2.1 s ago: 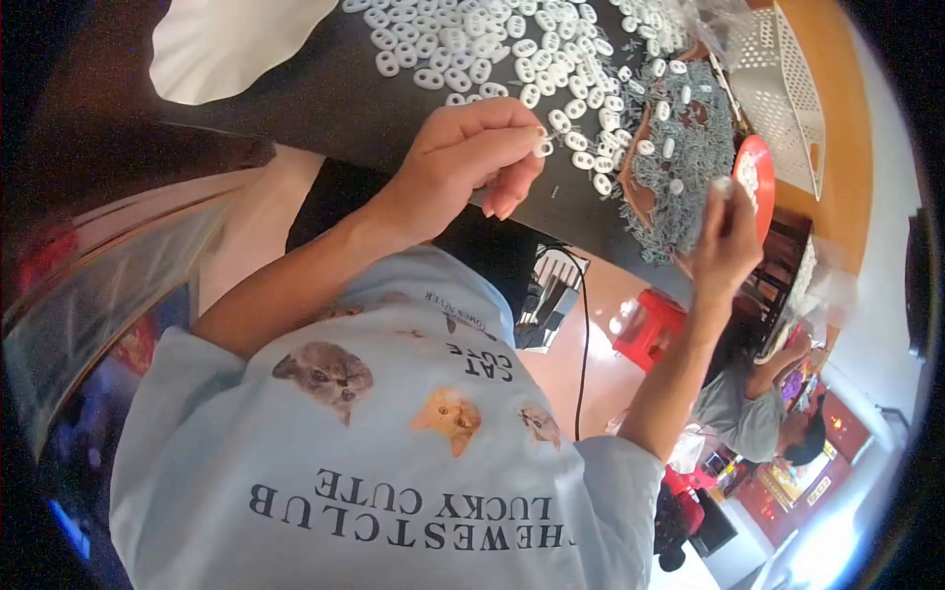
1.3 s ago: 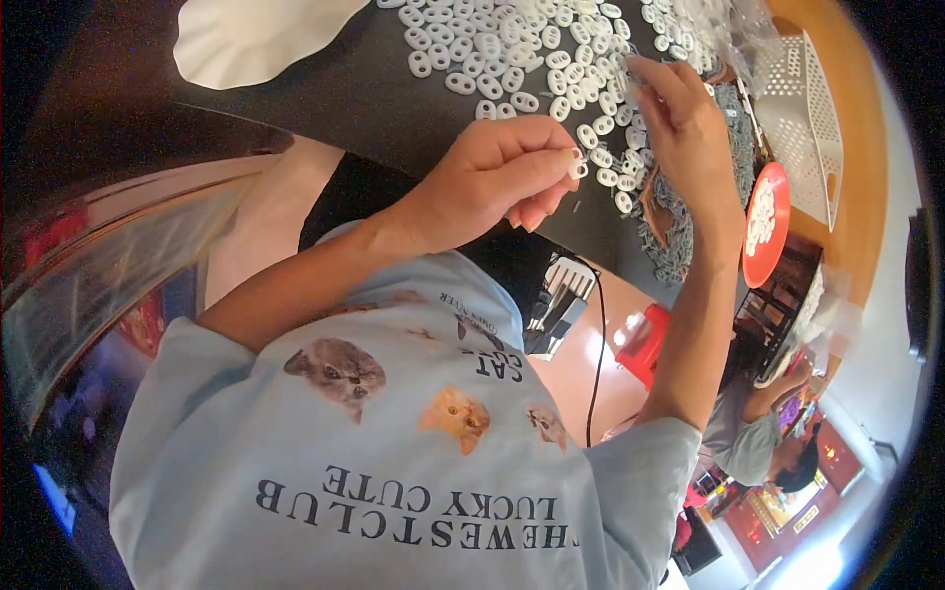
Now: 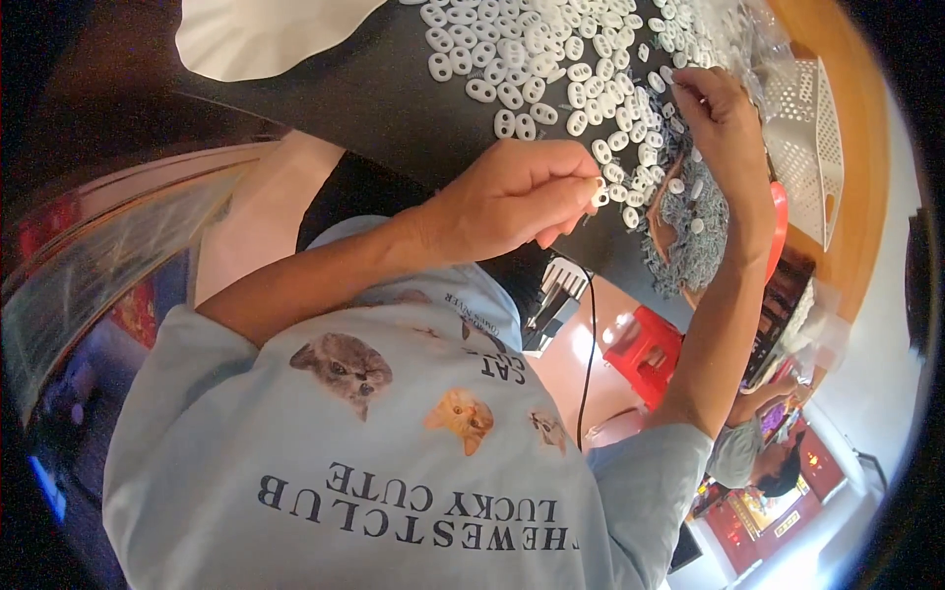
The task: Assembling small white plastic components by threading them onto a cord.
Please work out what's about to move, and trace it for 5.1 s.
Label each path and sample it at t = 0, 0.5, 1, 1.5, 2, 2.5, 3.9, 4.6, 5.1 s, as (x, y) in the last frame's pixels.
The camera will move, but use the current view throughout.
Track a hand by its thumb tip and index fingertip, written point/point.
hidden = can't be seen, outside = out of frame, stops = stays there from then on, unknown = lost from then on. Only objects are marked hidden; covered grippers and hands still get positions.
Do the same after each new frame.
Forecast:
white plastic cord lock plunger: (600, 195) (599, 195) (598, 183) (586, 171) (588, 208) (587, 217) (597, 209) (596, 212) (601, 217)
white oval cord lock housing: hidden (654, 79) (608, 165) (601, 175) (621, 207) (615, 209) (611, 203) (611, 208) (611, 213)
left hand: (591, 195)/(585, 214) (592, 191)/(589, 215) (586, 178)/(587, 203) (572, 150)/(580, 182) (584, 194)/(574, 222) (582, 211)/(576, 231) (597, 204)/(583, 225) (605, 181)/(594, 216) (607, 201)/(593, 220)
right hand: (686, 89)/(686, 75) (663, 79)/(667, 67) (605, 168)/(605, 152) (596, 188)/(594, 170) (633, 197)/(621, 203) (627, 207)/(618, 211) (622, 193)/(609, 203) (587, 221)/(610, 193) (591, 226)/(615, 195)

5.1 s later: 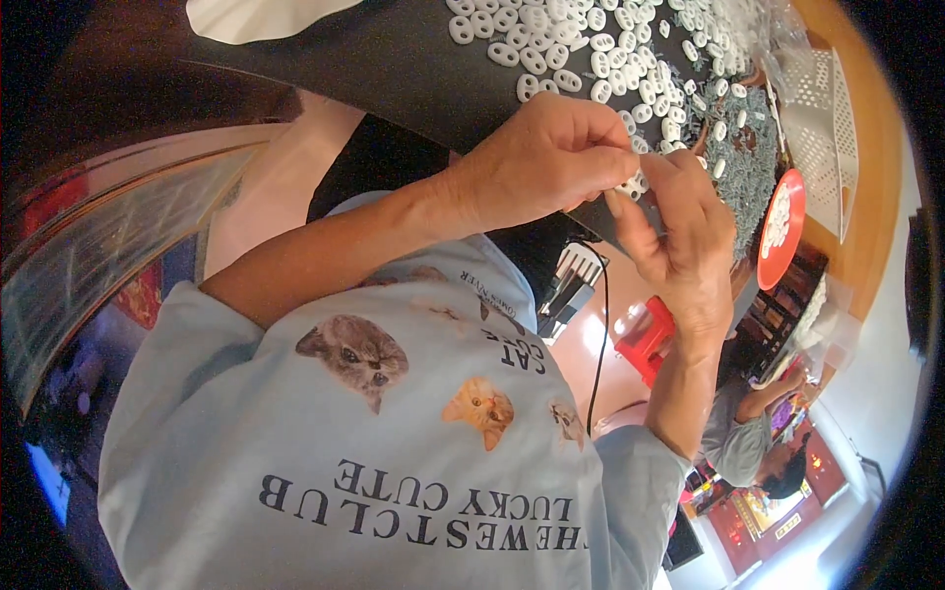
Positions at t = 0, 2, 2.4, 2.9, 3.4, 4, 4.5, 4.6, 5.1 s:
white plastic cord lock plunger: (628, 184) (619, 195) (621, 195) (615, 194) (613, 196) (611, 197) (620, 193) (619, 191) (632, 178)
white oval cord lock housing: (638, 181) (628, 195) (627, 195) (619, 194) (619, 193) (620, 190) (629, 188) (628, 186) (639, 171)
left hand: (634, 168)/(619, 189) (622, 179)/(604, 199) (619, 182)/(598, 196) (611, 176)/(593, 191) (604, 177)/(588, 189) (609, 175)/(590, 192) (621, 171)/(608, 192) (622, 166)/(614, 190) (621, 176)/(615, 182)
right hand: (616, 196)/(641, 163) (595, 204)/(630, 177) (591, 198)/(629, 186) (582, 200)/(618, 181) (578, 198)/(613, 182) (596, 209)/(615, 189) (644, 189)/(629, 192) (644, 189)/(627, 191) (651, 183)/(637, 191)

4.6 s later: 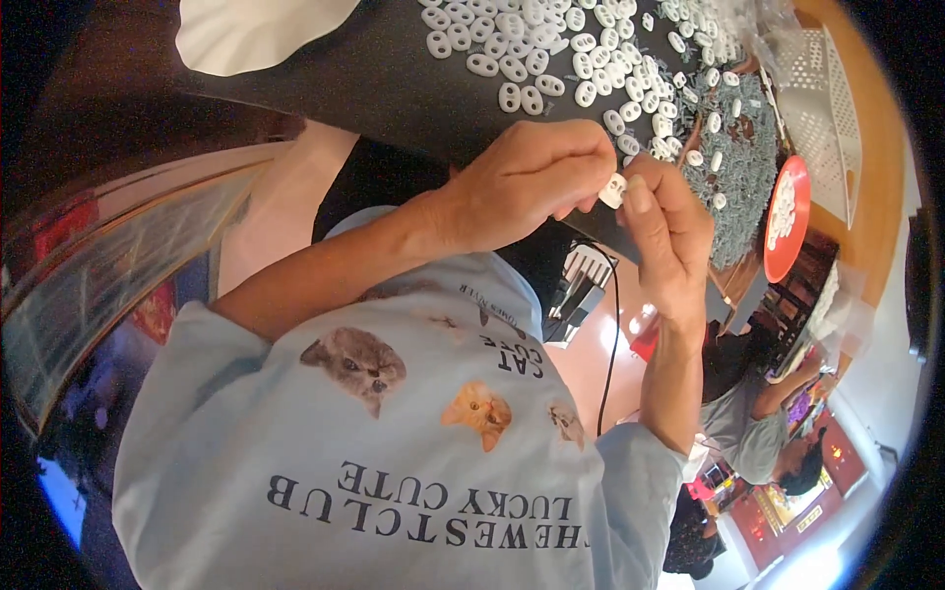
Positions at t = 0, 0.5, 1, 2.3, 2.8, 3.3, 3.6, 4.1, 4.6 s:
white plastic cord lock plunger: (608, 193) (621, 178) (744, 197) hidden hidden hidden hidden (667, 28) (619, 155)
white oval cord lock housing: (617, 187) (629, 171) (749, 195) hidden hidden hidden hidden hidden hidden
left hand: (608, 168)/(603, 192) (609, 178)/(604, 184) (602, 204)/(591, 204) (604, 209)/(589, 204) (607, 208)/(592, 203) (606, 209)/(593, 201) (603, 205)/(589, 201) (609, 200)/(594, 198) (610, 159)/(604, 176)
right hand: (633, 189)/(619, 192) (641, 182)/(629, 192) (760, 205)/(748, 205) (659, 54)/(646, 28) (678, 30)/(672, 13) (673, 20)/(671, 10) (662, 17)/(669, 12) (678, 26)/(679, 22) (634, 151)/(638, 162)

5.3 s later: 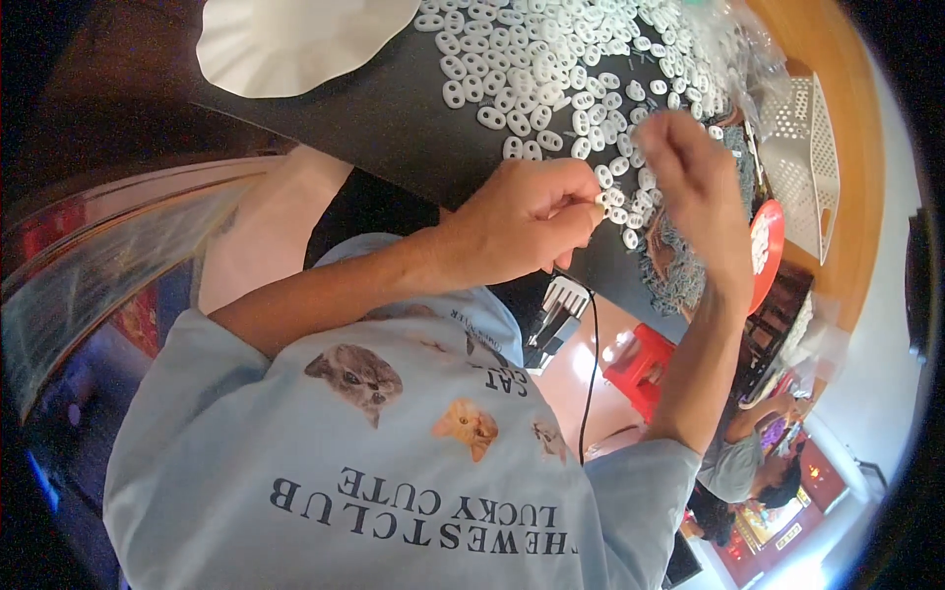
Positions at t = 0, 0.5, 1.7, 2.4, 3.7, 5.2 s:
small metal spring: hidden hidden hidden (635, 202) (609, 201) hidden
left hand: (597, 216)/(588, 228) (590, 215)/(579, 233) (594, 170)/(609, 189) (611, 206)/(621, 214) (595, 203)/(590, 226) (587, 217)/(579, 233)
right hand: (646, 140)/(648, 138) (641, 62)/(652, 65) (628, 204)/(625, 183) (648, 206)/(646, 207) (622, 199)/(614, 209) (616, 104)/(620, 93)

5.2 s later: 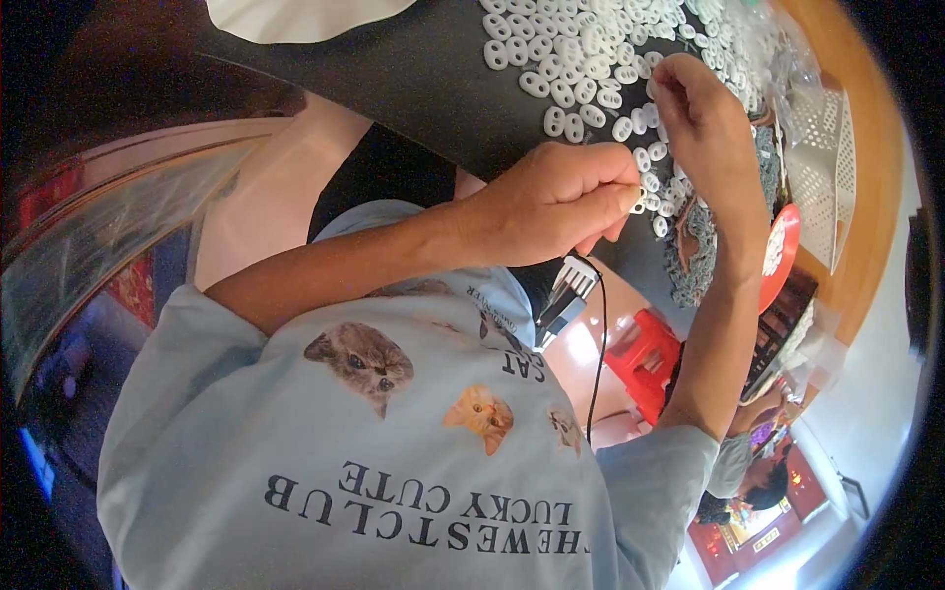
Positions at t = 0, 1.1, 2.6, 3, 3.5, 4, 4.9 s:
white oval cord lock housing: hidden (651, 92) (660, 207) (658, 203) (664, 202) (663, 204) (650, 201)
right hand: (659, 87)/(664, 76) (656, 103)/(656, 78) (672, 207)/(672, 215) (671, 202)/(671, 211) (676, 202)/(675, 210) (674, 203)/(672, 210) (661, 200)/(659, 203)

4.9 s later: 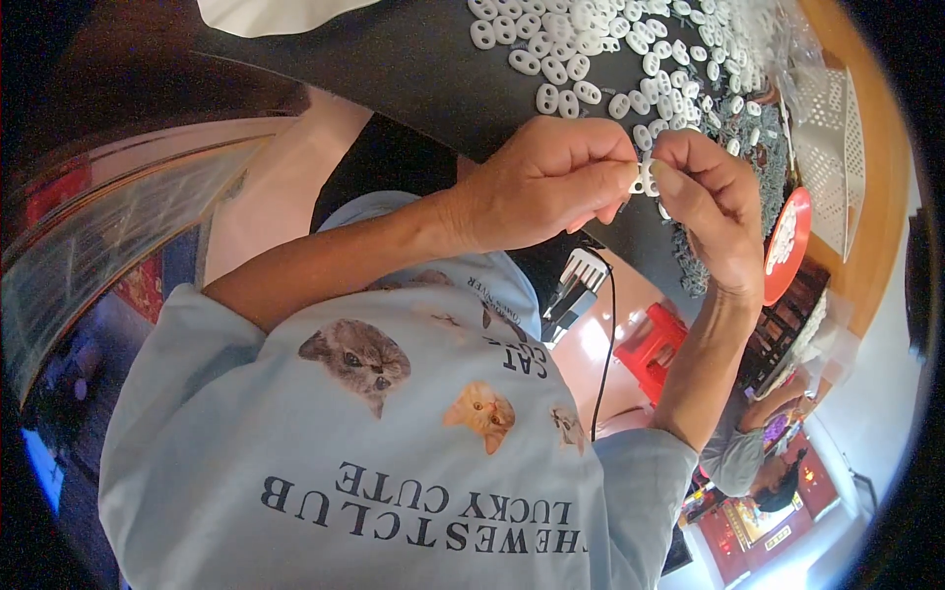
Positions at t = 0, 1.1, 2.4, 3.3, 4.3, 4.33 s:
white plastic cord lock plunger: hidden (636, 172) (640, 187) (631, 200) stops
white oval cord lock housing: (650, 177) (650, 169) (652, 179) (636, 199) stops
right hand: (661, 175)/(660, 179) (622, 194)/(652, 146) (622, 202)/(662, 155) (610, 207)/(647, 190) (611, 229)/(645, 194) (620, 222)/(648, 191)

